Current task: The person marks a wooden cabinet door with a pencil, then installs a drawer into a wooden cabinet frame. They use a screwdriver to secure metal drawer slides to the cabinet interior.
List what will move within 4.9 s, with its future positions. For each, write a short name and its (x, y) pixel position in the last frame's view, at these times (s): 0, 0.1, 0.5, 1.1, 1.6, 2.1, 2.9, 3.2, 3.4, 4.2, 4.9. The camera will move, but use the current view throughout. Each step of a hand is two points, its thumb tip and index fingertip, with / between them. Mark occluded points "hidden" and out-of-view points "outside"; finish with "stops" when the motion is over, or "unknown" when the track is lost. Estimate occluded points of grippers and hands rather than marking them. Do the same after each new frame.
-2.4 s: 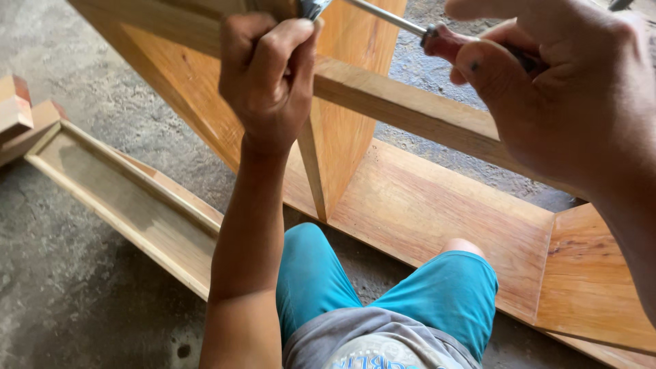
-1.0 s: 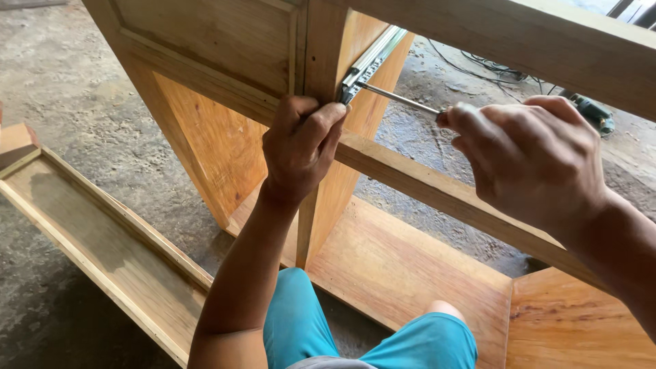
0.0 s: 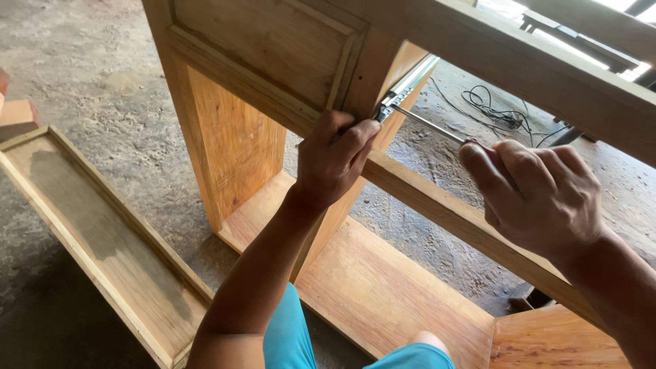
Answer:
red-handled screwdriver: (467, 145) (462, 150) (458, 144) (449, 158) (448, 147) (454, 148) (460, 145) (445, 148) (450, 149) (443, 149) (458, 160)
metal drawer slide: (407, 86) (406, 85) (403, 89) (396, 100) (394, 96) (396, 95) (395, 94) (390, 98) (389, 95) (387, 90) (393, 102)
left hand: (373, 131)/(373, 125) (374, 131)/(374, 124) (370, 136)/(370, 129) (364, 142)/(364, 135) (367, 139)/(364, 132) (388, 132)/(355, 99) (385, 125)/(355, 98) (381, 129)/(350, 103) stops
right hand: (482, 167)/(475, 147) (481, 160)/(476, 139) (470, 174)/(469, 151) (473, 157)/(471, 137) (468, 173)/(461, 142) (475, 177)/(464, 155) (475, 170)/(465, 131) (465, 164)/(455, 138) (465, 177)/(455, 142) (470, 181)/(461, 160) (477, 179)/(470, 161)

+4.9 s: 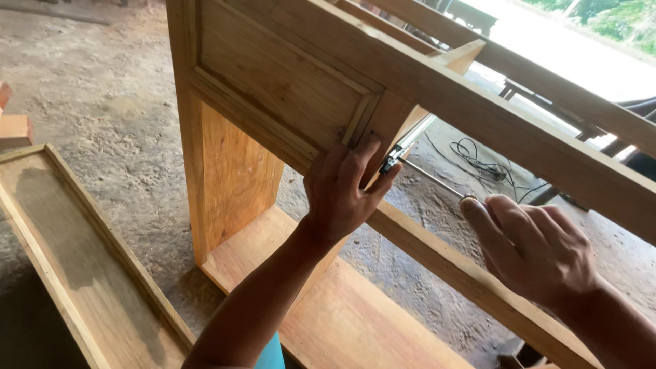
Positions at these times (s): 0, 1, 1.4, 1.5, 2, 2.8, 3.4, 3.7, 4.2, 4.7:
red-handled screwdriver: (464, 199) (465, 181) (457, 186) (452, 198) (448, 193) (443, 199) (454, 196) (454, 195) (448, 198) (443, 202)
metal drawer slide: (408, 140) (404, 132) (408, 127) (407, 139) (403, 137) (401, 135) (411, 138) (408, 139) (405, 143) (403, 147)
left hand: (396, 164)/(372, 139) (394, 163)/(369, 136) (395, 156)/(372, 131) (390, 155)/(366, 131) (389, 150)/(362, 126) (386, 156)/(361, 134) (395, 162)/(367, 132) (391, 157)/(361, 124) (391, 157)/(363, 126) (389, 160)/(361, 131)
right hand: (481, 219)/(477, 201) (486, 211)/(486, 184) (480, 212)/(467, 174) (477, 218)/(471, 178) (472, 214)/(466, 170) (459, 218)/(460, 183) (463, 209)/(457, 173) (473, 212)/(474, 161) (461, 214)/(468, 163) (452, 220)/(456, 174)

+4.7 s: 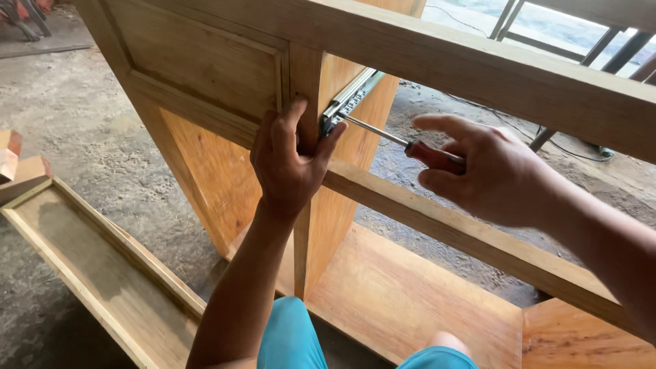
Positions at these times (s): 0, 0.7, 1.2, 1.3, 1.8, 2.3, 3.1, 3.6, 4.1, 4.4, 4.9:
red-handled screwdriver: (412, 148) (413, 130) (411, 134) (409, 148) (406, 125) (407, 123) (406, 140) (402, 130) (406, 129) (417, 150) (524, 186)
metal drawer slide: (352, 98) (351, 82) (352, 87) (353, 95) (345, 84) (347, 81) (350, 91) (342, 87) (345, 76) (356, 94) (366, 79)
left hand: (343, 117)/(299, 92) (345, 115)/(299, 88) (345, 120)/(300, 95) (346, 117)/(302, 92) (339, 112)/(291, 91) (340, 109)/(293, 85) (344, 110)/(295, 87) (334, 119)/(285, 91) (333, 114)/(264, 70) (330, 124)/(260, 70) (328, 124)/(320, 79)
right hand: (425, 165)/(421, 114) (424, 157)/(428, 119) (428, 166)/(430, 125) (424, 168)/(423, 132) (426, 154)/(443, 112) (417, 150)/(435, 114) (420, 158)/(433, 128) (418, 154)/(442, 114) (423, 156)/(432, 113) (428, 171)/(425, 153) (520, 213)/(539, 190)

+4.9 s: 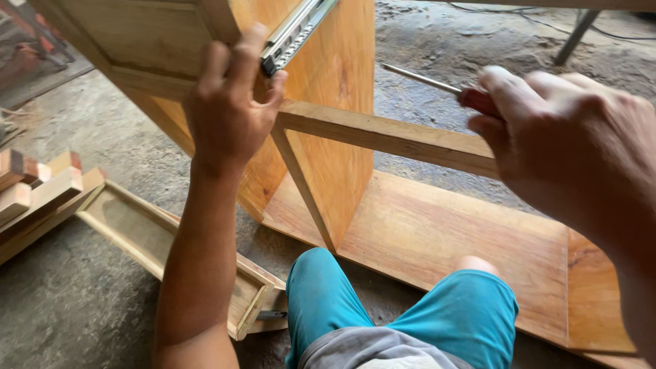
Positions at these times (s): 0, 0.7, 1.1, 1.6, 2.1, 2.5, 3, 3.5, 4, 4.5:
red-handled screwdriver: (464, 95) (493, 121) (483, 122) (483, 127) (484, 127) (481, 126) (472, 132) (470, 139) (486, 140) (559, 129)
metal drawer slide: (298, 31) (306, 44) (281, 68) (276, 74) (297, 44) (305, 30) (272, 65) (287, 54) (287, 71) (259, 83)
left hand: (281, 84)/(251, 40) (273, 86)/(266, 65) (236, 119)/(224, 107) (228, 144)/(227, 127) (266, 77)/(257, 91) (273, 66)/(267, 76) (216, 130)/(214, 121) (244, 88)/(238, 95) (242, 139)/(235, 132) (266, 158)/(254, 151)
right hand: (463, 123)/(483, 96) (500, 137)/(506, 118) (489, 136)/(499, 116) (491, 142)/(498, 120) (494, 141)/(508, 111) (490, 143)/(503, 116) (482, 148)/(497, 120) (481, 154)/(496, 125) (493, 154)/(506, 127) (542, 143)/(552, 133)

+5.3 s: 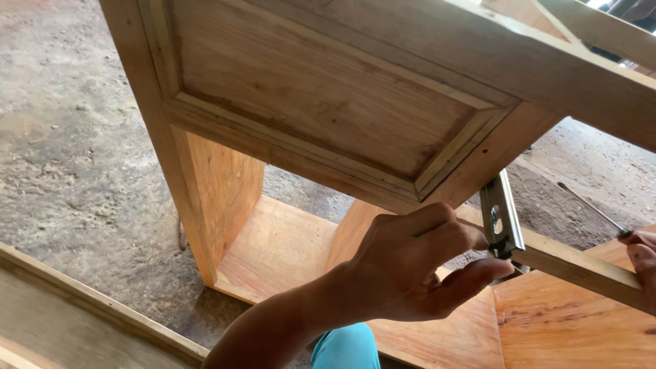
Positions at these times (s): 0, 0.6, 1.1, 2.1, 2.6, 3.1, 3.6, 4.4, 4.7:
red-handled screwdriver: (624, 235) (621, 235) (605, 221) (633, 212) (616, 216) (585, 204) (598, 195) (622, 216) (602, 198)
metal drawer slide: (500, 213) (509, 211) (505, 182) (554, 140) (573, 148) (575, 148) (572, 148) (569, 154) (579, 152)
left hand: (505, 277)/(479, 252) (520, 280)/(489, 251) (512, 229)/(479, 194) (526, 195)/(490, 183) (525, 185)/(542, 163) (518, 190)/(564, 163) (511, 182)/(580, 165) (519, 183)/(568, 163) (529, 184)/(576, 164)
right hand: (611, 256)/(610, 253) (613, 254)/(608, 253) (622, 235)/(616, 222) (655, 233)/(640, 211) (641, 238)/(616, 212) (619, 223)/(587, 208) (621, 225)/(616, 196) (638, 232)/(626, 191) (617, 222)/(603, 206)

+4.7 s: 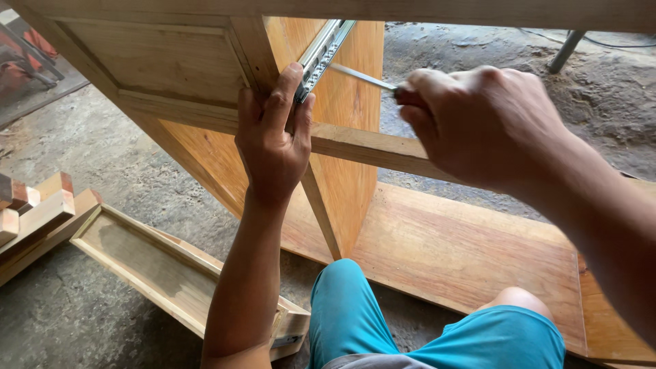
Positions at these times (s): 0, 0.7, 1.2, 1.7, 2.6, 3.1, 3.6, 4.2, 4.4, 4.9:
red-handled screwdriver: (400, 92) (422, 106) (417, 108) (415, 112) (410, 112) (408, 119) (389, 114) (368, 106) (367, 103) (371, 97)
metal drawer slide: (324, 56) (305, 86) (313, 61) (304, 79) (310, 68) (307, 71) (318, 58) stops
left hand: (311, 95)/(298, 67) (282, 149)/(258, 122) (287, 113)/(292, 99) (261, 138)/(263, 131) (271, 119)/(262, 128) (267, 133)/(271, 110) (292, 108)/(287, 66) (303, 96)/(287, 54) (304, 94)/(290, 54) (306, 95)/(294, 58)
right hand: (409, 111)/(422, 101) (422, 118)/(444, 115) (419, 123)/(443, 126) (420, 126)/(445, 129) (416, 129)/(437, 133) (424, 133)/(431, 129) (404, 133)/(396, 110) (380, 125)/(378, 99) (395, 117)/(378, 88) (401, 106)/(379, 81)

